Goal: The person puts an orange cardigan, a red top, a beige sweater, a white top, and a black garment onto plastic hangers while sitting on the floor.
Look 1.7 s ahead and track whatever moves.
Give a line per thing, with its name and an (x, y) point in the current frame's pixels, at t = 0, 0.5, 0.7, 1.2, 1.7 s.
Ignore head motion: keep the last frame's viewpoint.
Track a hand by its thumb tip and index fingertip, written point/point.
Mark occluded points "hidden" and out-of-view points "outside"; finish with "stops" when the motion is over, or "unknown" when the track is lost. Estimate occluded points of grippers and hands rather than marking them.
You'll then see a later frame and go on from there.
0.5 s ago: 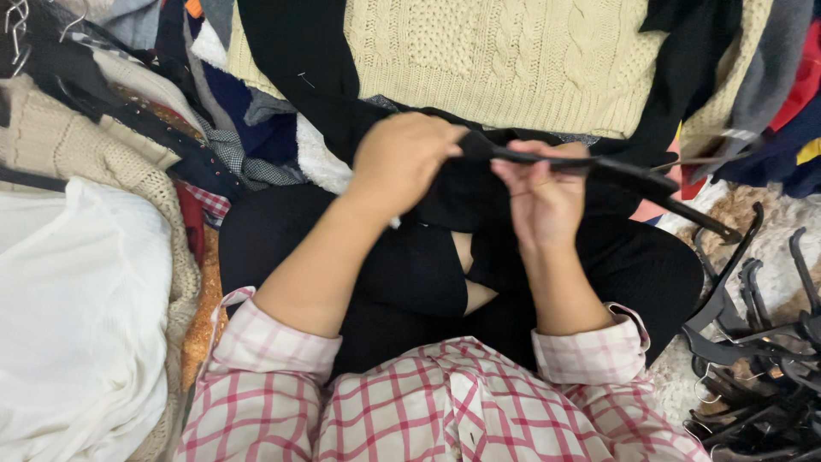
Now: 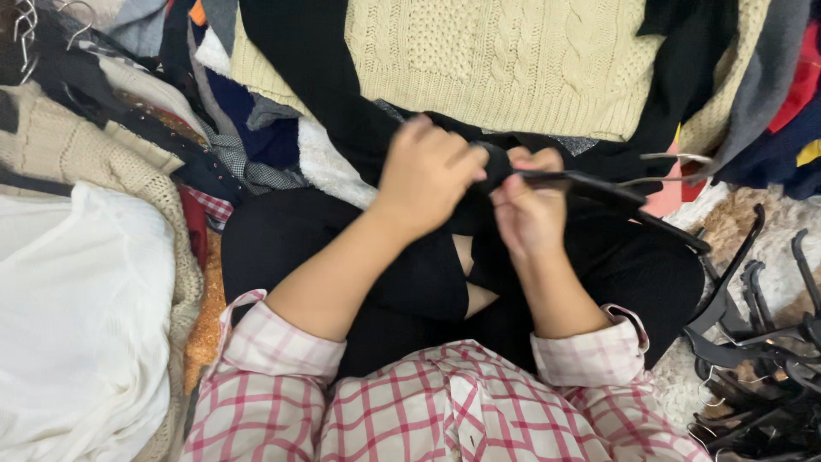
black plastic hanger: (593, 189) (555, 145) (520, 135) (488, 124) (460, 113)
black garment: (477, 199) (489, 181) (475, 181) (468, 178) (508, 181)
left hand: (491, 180)/(482, 162) (452, 150)/(447, 138) (437, 146)/(435, 128) (421, 136)/(426, 122) (398, 128)/(391, 116)
right hand: (518, 180)/(525, 179) (628, 147)/(603, 154) (592, 147)/(566, 150) (519, 153)/(527, 152) (672, 194)/(647, 157)

